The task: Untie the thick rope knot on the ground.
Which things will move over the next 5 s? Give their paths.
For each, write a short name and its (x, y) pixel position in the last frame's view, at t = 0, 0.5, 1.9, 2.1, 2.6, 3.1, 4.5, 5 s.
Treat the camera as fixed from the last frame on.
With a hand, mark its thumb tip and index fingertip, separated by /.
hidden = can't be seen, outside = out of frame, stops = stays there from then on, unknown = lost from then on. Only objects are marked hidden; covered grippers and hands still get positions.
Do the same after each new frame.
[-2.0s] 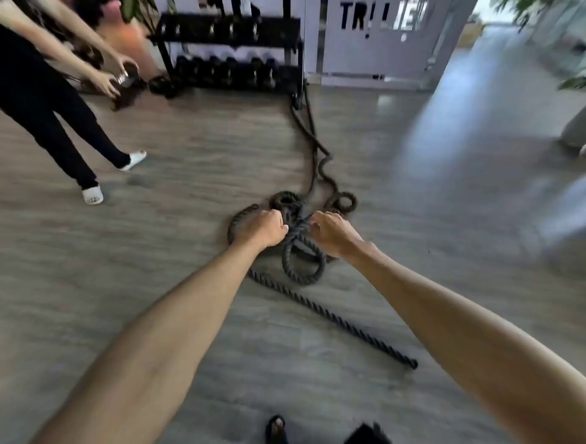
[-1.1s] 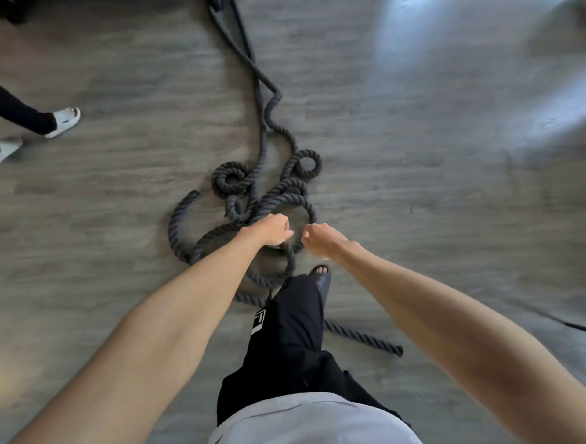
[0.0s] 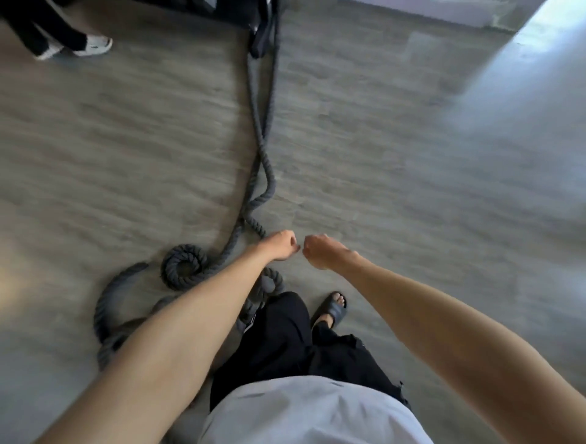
thick dark gray rope: (206, 270) (206, 270) (261, 191) (255, 176) (228, 171) (212, 174) (174, 181) (165, 226)
left hand: (298, 247)/(292, 248) (284, 161)/(279, 166) (267, 176)/(262, 187) (255, 155)/(247, 169) (216, 153)/(220, 158) (216, 178)/(213, 190) (187, 166)/(189, 166) (156, 212)/(161, 208)
right hand: (307, 246)/(310, 250) (302, 150)/(304, 157) (282, 193)/(280, 190) (260, 191)/(261, 182) (222, 176)/(229, 182) (211, 160)/(214, 169) (167, 186)/(174, 197) (136, 207)/(152, 220)

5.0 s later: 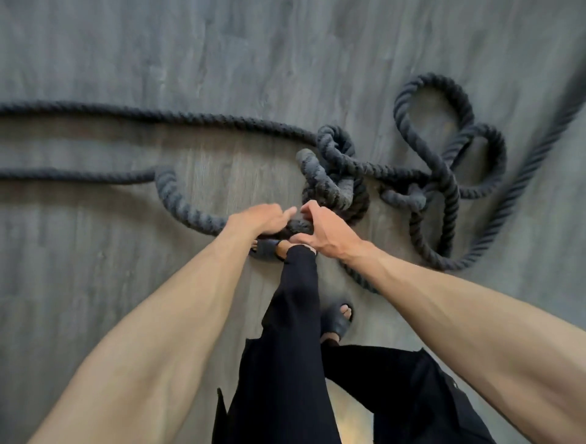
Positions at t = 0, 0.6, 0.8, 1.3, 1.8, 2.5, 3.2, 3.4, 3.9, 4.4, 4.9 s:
thick dark gray rope: (316, 188) (336, 296) (326, 305) (361, 323) (403, 369) (476, 347) (501, 442) outside outside outside outside
left hand: (292, 209)/(274, 216) (285, 348)/(283, 354) (274, 354)/(277, 360) (354, 351)/(346, 320) (400, 388)/(380, 375) (464, 359)/(453, 371) (462, 430)/(453, 425) (477, 442)/(459, 437) outside outside outside
right hand: (290, 244)/(305, 217) (340, 304)/(337, 307) (322, 309)/(314, 317) (310, 362)/(318, 355) (387, 361)/(376, 360) (475, 376)/(466, 375) (515, 443)/(502, 436) outside outside outside outside

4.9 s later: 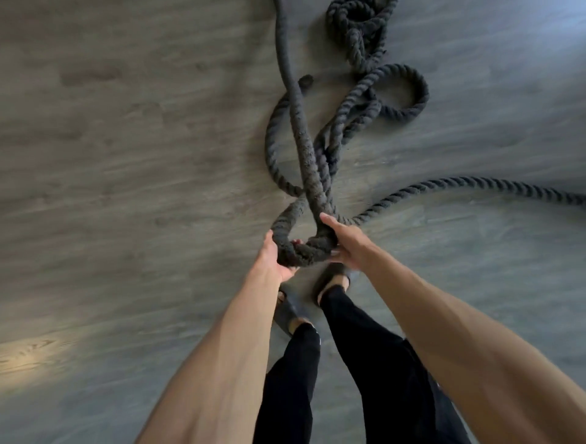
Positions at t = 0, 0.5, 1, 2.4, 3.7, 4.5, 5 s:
thick dark gray rope: (317, 201) (361, 236) (373, 232) (366, 293) (393, 443) outside outside
left hand: (277, 233)/(296, 242) (353, 223)/(336, 245) (348, 248)/(377, 272) (366, 276)/(394, 312) (393, 423)/(389, 440) outside outside
right hand: (318, 220)/(319, 231) (369, 202)/(369, 216) (371, 281)/(363, 252) (361, 366)/(362, 320) outside outside outside

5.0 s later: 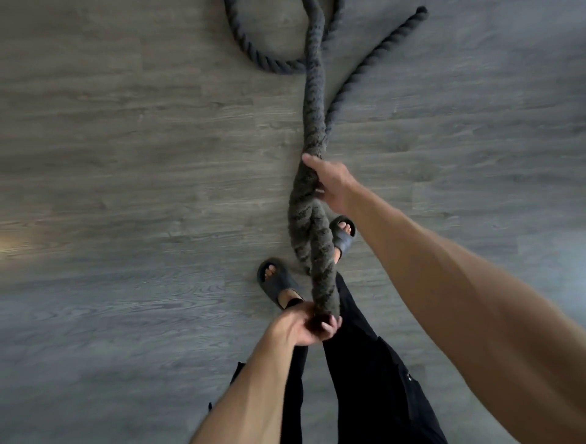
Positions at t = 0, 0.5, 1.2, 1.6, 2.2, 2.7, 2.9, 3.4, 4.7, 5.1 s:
thick dark gray rope: (307, 201) (332, 247) (408, 298) (431, 331) (407, 358) (481, 417) (472, 398) (448, 403) (558, 427) (499, 425)
left hand: (330, 308)/(335, 311) (330, 319)/(331, 328) (405, 289)/(389, 296) (483, 300)/(475, 325) (397, 334)/(391, 337) (458, 395)/(483, 434) (478, 393)/(493, 433) (455, 371)/(440, 368) (567, 401)/(566, 404) (443, 415)/(436, 425)
right hand: (297, 165)/(303, 173) (337, 268)/(351, 269) (440, 343)/(440, 342) (477, 361)/(501, 324) (422, 349)/(408, 357) (458, 366)/(445, 382) (438, 414)/(434, 423) (498, 394)/(482, 403) (524, 431)/(501, 425) (546, 410)/(508, 407)

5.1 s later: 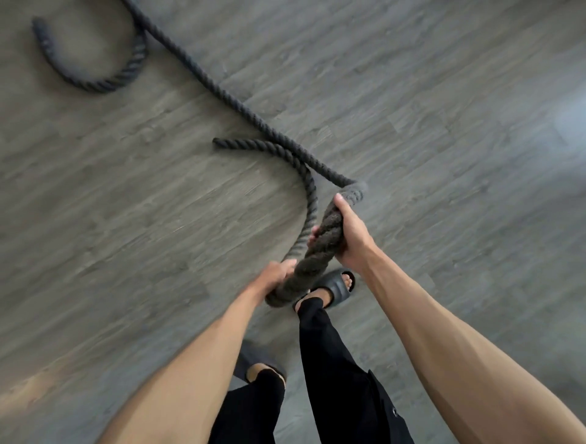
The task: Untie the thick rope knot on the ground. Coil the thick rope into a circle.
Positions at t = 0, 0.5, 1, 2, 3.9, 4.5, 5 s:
thick dark gray rope: (325, 238) (153, 368) (169, 425) outside outside outside outside
left hand: (299, 265)/(300, 279) (166, 326)/(169, 341) (142, 380)/(124, 374) (157, 154)/(157, 161) outside outside outside
right hand: (330, 193)/(320, 216) (137, 437)/(180, 428) (197, 418)/(215, 409) (197, 147)/(207, 158) outside outside outside

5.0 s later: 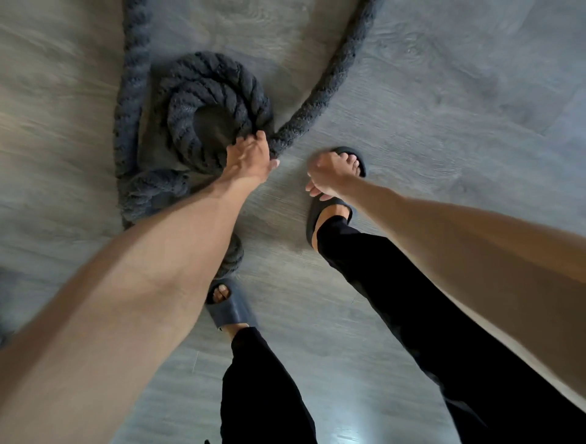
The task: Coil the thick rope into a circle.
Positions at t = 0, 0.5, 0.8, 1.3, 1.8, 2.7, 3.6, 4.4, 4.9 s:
thick dark gray rope: (243, 137) (321, 210) (306, 166) (303, 316) (274, 410) outside outside outside outside
left hand: (277, 158)/(256, 136) (456, 78)/(387, 175) outside/(401, 7) (243, 377)/(243, 325) outside outside outside outside outside
right hand: (311, 173)/(310, 187) (438, 136)/(344, 160) (466, 123)/(287, 121) (484, 295)/(346, 291) (303, 424)/(325, 400) outside outside outside outside

